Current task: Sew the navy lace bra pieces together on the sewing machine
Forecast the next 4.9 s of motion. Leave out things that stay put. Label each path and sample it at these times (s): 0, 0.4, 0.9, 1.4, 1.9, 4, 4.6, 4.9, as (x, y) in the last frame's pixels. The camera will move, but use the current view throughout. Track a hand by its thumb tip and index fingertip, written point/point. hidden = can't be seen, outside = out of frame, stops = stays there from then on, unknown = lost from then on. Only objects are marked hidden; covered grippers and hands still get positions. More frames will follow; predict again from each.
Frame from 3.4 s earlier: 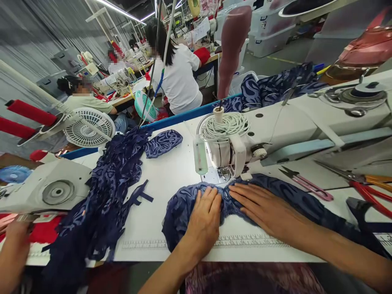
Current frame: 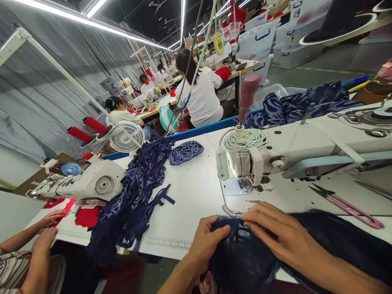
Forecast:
navy lace bra: (285, 249) (292, 250) (294, 257) (297, 265) (287, 267) (284, 267) (280, 269) (275, 266)
pink thread snips: (345, 206) (345, 206) (345, 206) (345, 206) (345, 206) (279, 200) (301, 206) (301, 206)
left hand: (235, 225)/(234, 227) (244, 228)/(240, 243) (243, 229)/(244, 235) (252, 238)/(251, 244) (239, 237)/(235, 222) (199, 192)/(203, 190) (213, 247)/(223, 242) (195, 242)/(207, 246)
right hand: (249, 222)/(243, 221) (244, 223)/(241, 228) (255, 211)/(256, 218) (254, 221)/(267, 236) (272, 204)/(277, 221) (276, 205)/(290, 214) (242, 220)/(237, 221) (246, 220)/(240, 221)

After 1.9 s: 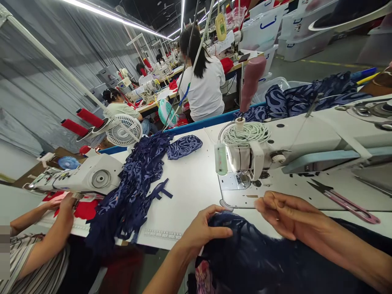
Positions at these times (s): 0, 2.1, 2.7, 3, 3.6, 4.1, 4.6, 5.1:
navy lace bra: (282, 260) (279, 260) (274, 261) (269, 258) (268, 260) (266, 259) (256, 256) (259, 262)
pink thread snips: (343, 201) (276, 195) (297, 200) stops
left hand: (236, 231)/(232, 216) (197, 186)/(200, 184) (210, 240)/(220, 236) (192, 236)/(203, 239) (207, 248)/(205, 255) (200, 232)/(203, 239) (200, 225)/(202, 241) (207, 241)/(208, 234)
right hand: (270, 199)/(274, 215) (274, 200)/(287, 209) (239, 214)/(234, 215) (243, 215)/(237, 215) (247, 219)/(238, 214) (247, 223)/(239, 215) (233, 222)/(223, 212) (226, 222)/(216, 226)

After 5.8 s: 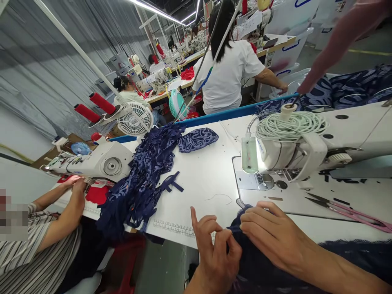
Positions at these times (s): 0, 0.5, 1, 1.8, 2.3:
navy lace bra: (291, 278) (304, 270) (293, 267) (306, 272) (303, 271)
left hand: (221, 230)/(230, 234) (213, 235)/(220, 237) (209, 233)/(217, 236) (230, 231)/(236, 231) (222, 232)/(230, 234)
right hand: (251, 227)/(241, 232) (270, 223)/(256, 206) (248, 213)/(240, 217) (258, 217)/(249, 219) (259, 220)/(254, 222)

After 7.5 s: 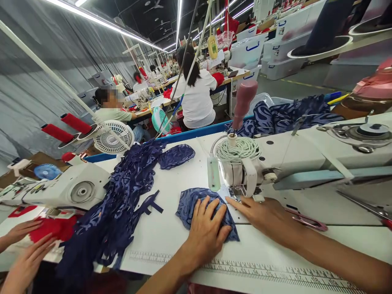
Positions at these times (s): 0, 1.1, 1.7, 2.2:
pink thread snips: (305, 220) (305, 220) (305, 220) (286, 210)
navy lace cup piece: (202, 212) (205, 187) stops
left hand: (227, 226)/(226, 205) (226, 204)/(235, 201) (226, 207)/(237, 209) (218, 196)/(227, 194)
right hand: (252, 205)/(227, 197) (247, 211)/(237, 208) unknown

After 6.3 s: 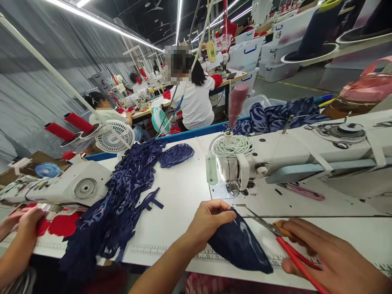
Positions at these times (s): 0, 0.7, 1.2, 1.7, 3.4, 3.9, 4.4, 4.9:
navy lace cup piece: (239, 243) (236, 245) (192, 184) (201, 194) (201, 182) stops
red and yellow scissors: (288, 241) (279, 240) (307, 230) (337, 218) stops
left hand: (241, 214)/(232, 216) (236, 217)/(231, 220) (215, 192)/(219, 193) (223, 204)/(231, 197) (223, 195)/(226, 193) (230, 202)/(232, 201) (224, 196)/(226, 200) (223, 191)/(225, 196)
right hand: (277, 250)/(273, 233) (264, 246)/(280, 256) unknown

